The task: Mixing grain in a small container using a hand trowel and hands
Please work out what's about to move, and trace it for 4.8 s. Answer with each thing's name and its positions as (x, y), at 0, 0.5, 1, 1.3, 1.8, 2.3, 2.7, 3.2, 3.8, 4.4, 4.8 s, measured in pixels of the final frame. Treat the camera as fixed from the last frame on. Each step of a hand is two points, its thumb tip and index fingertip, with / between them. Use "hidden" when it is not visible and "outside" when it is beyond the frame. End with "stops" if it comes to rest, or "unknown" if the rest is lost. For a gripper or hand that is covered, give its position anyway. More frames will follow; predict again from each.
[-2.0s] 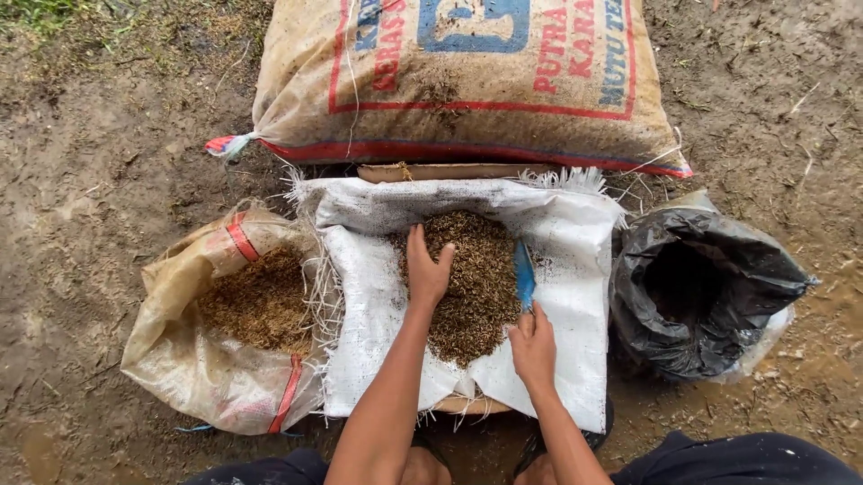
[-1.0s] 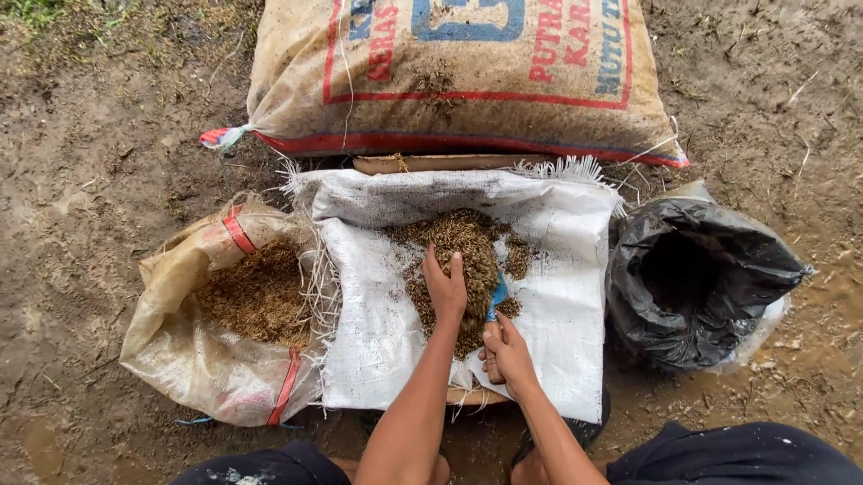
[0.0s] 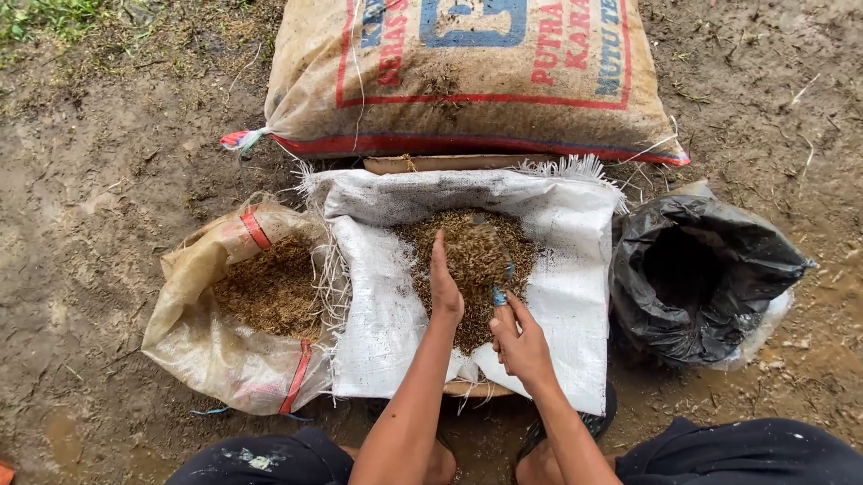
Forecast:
blue hand trowel: (500, 290) (530, 260) (500, 286) (492, 304) (495, 298) (489, 265) (511, 264) (516, 260) (521, 271) (499, 284) (491, 295)
left hand: (436, 242)/(438, 229) (444, 228)/(417, 216) (459, 244)/(440, 235) (447, 243)/(438, 251) (439, 240)/(438, 236) (435, 228)/(438, 220) (473, 224)/(445, 212) (454, 229)/(432, 214) (464, 244)/(450, 230) (480, 300)/(461, 267) (452, 298)/(452, 261)
right hand: (495, 320)/(509, 293) (519, 299)/(538, 277) (490, 323)/(501, 305) (491, 324)/(498, 309) (492, 324)/(502, 301) (488, 316)/(503, 285) (497, 301)/(515, 277) (517, 305)/(529, 279) (522, 317)/(533, 293) (505, 334)/(512, 307) (496, 346)/(502, 317)

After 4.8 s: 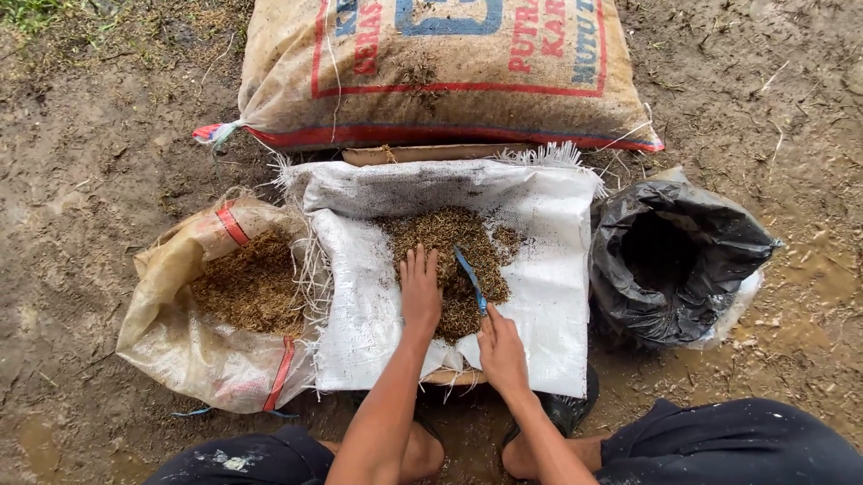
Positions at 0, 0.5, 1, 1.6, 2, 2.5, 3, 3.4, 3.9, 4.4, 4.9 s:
blue hand trowel: (475, 284) (480, 279) (483, 281) (484, 276) (482, 266) (478, 295) (486, 286) (468, 294) (471, 266) (443, 271) (462, 269)
left hand: (437, 289)/(435, 252) (448, 275)/(436, 245) (449, 259)/(428, 246) (421, 246)/(424, 234) (431, 247)/(431, 244) (448, 263)/(418, 254) (446, 276)/(429, 257) (421, 267)/(412, 276) (426, 248)/(411, 232) (403, 260)/(401, 246) (416, 260)/(401, 248)
right hand: (480, 334)/(486, 306) (480, 317)/(491, 294) (482, 321)/(493, 305) (477, 308)/(491, 291) (483, 306)/(495, 286) (475, 330)/(485, 308) (482, 321)/(493, 303) (473, 328)/(477, 306) (478, 313)/(484, 291) (455, 322)/(460, 296) (470, 315)/(477, 290)

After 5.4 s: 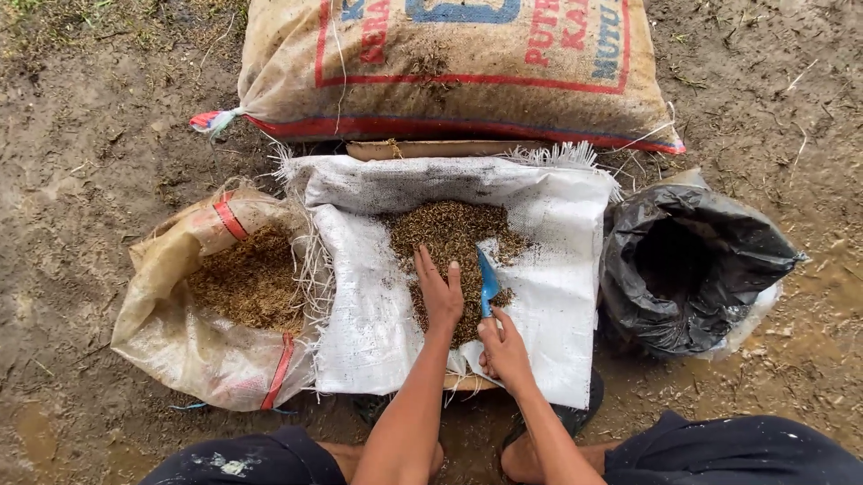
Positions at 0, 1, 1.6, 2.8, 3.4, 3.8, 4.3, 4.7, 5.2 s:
blue hand trowel: (488, 286) (514, 287) (531, 292) (534, 276) (503, 264) (493, 282) (478, 298) (483, 301) (478, 282)
left hand: (451, 261)/(421, 245) (450, 264)/(444, 260) (515, 325)/(501, 330) (498, 282)/(495, 258) (426, 236)/(422, 232) (459, 257)/(421, 241) (446, 247)/(431, 244) (426, 250)/(427, 241) (431, 240)/(432, 224)
right hand: (480, 327)/(490, 313) (521, 334)/(533, 304) (526, 332)/(542, 313) (530, 319)/(546, 302) (500, 317)/(514, 294) (476, 320)/(488, 306) (478, 316)/(485, 305) (482, 323)/(488, 307) (475, 328)/(492, 297)

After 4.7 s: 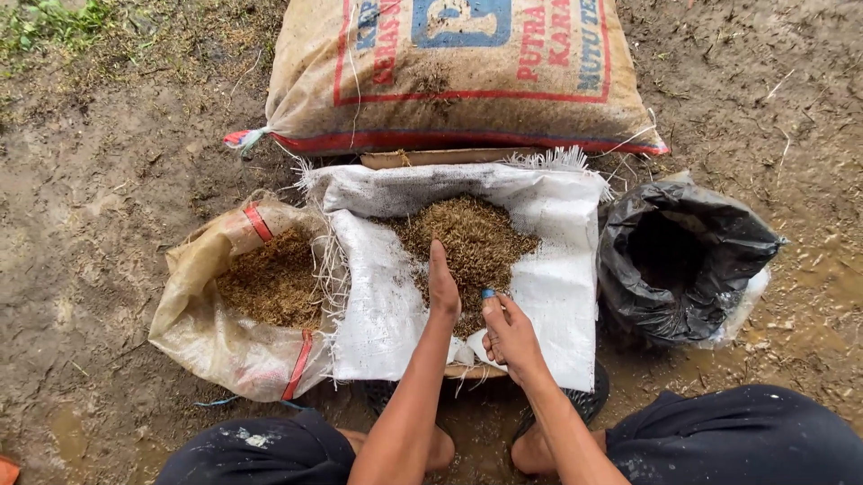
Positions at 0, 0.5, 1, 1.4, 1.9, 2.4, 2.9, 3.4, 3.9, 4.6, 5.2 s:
blue hand trowel: (488, 291) (482, 272) (498, 254) (516, 256) (498, 254) (502, 270) (514, 253) (516, 250) (498, 250) (503, 263) (479, 282)
pile of mixed brown grain: (467, 248) (465, 245) (467, 247) (466, 249) (460, 257) (464, 256) (467, 260) (464, 260) (467, 268) stops
left hand: (433, 243)/(435, 238) (438, 229)/(439, 221) (456, 210)/(432, 204) (430, 211)/(433, 209) (483, 214)/(478, 210) (457, 235)/(438, 225) (432, 225)/(398, 219) (411, 219)/(377, 210) (446, 220)/(448, 224) (471, 219)/(468, 222) (449, 269)/(441, 257)
right hand: (487, 309)/(493, 298) (480, 313)/(496, 286) (491, 292)/(510, 273) (519, 305)/(534, 280) (494, 296)/(512, 271) (497, 309)/(512, 287) (507, 297)/(525, 275) (512, 296)/(530, 275) (502, 295)/(513, 269) (505, 302)/(514, 274) (504, 333)/(503, 303)

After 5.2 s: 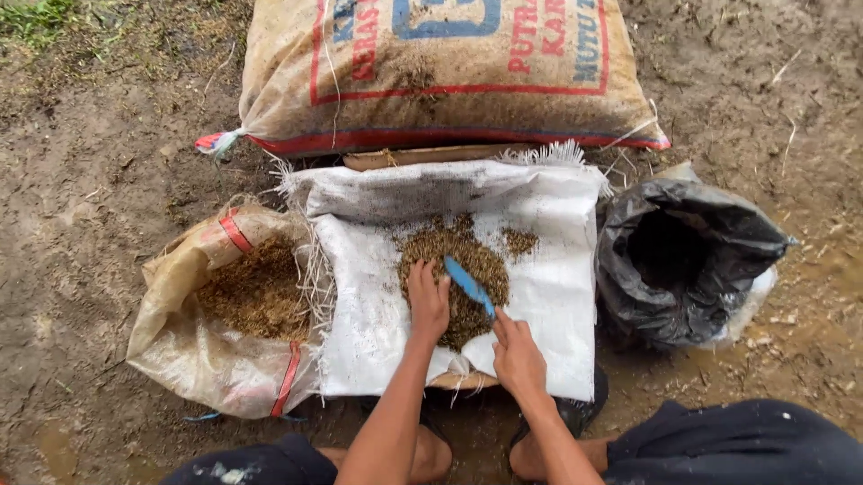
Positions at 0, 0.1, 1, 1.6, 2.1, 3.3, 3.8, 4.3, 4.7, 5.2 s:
blue hand trowel: (473, 288) (481, 282) (501, 301) (499, 262) (489, 289) (513, 265) (486, 304) (486, 294) (525, 268) (522, 270)
pile of mixed brown grain: (456, 275) (458, 280) (459, 266) (460, 272) (454, 259) (465, 266) (467, 256) (462, 257) (454, 258) (451, 256)
left hand: (443, 275)/(434, 262) (440, 266)/(433, 253) (454, 271)/(432, 281) (426, 248)/(398, 238) (453, 251)/(422, 241) (450, 226)/(421, 214) (447, 249)/(431, 248) (419, 244)/(418, 240) (477, 298)/(479, 317) (511, 308)/(505, 317)
right hand: (500, 342)/(498, 310) (499, 338)/(503, 307) (498, 338)/(507, 319) (500, 321)/(512, 292) (482, 331)/(490, 314) (507, 306)/(523, 289) (485, 327)/(494, 307) (485, 321)/(494, 299) (516, 309)/(537, 295) (514, 311)/(533, 299)

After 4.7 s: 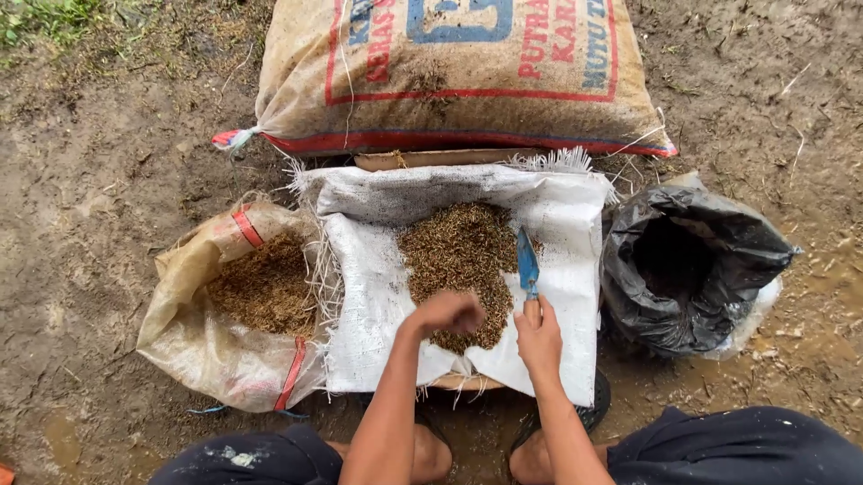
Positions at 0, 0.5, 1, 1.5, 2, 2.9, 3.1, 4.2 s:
blue hand trowel: (529, 271) (526, 273) (527, 275) (522, 276) (525, 261) (483, 308) (483, 297) (493, 304)
left hand: (481, 300)/(482, 319) (514, 310)/(508, 320) (478, 343)/(472, 350) (486, 328)/(484, 318) (440, 251)/(407, 230) (442, 261)/(427, 263) (436, 251)/(423, 264) (463, 265)/(432, 264)
right hand: (519, 311)/(540, 299) (517, 313)/(537, 302) (514, 318)/(534, 307) (512, 318)/(531, 306) (517, 308)/(533, 296) (480, 330)/(491, 318) (482, 324)/(490, 308) (484, 337)/(496, 320)

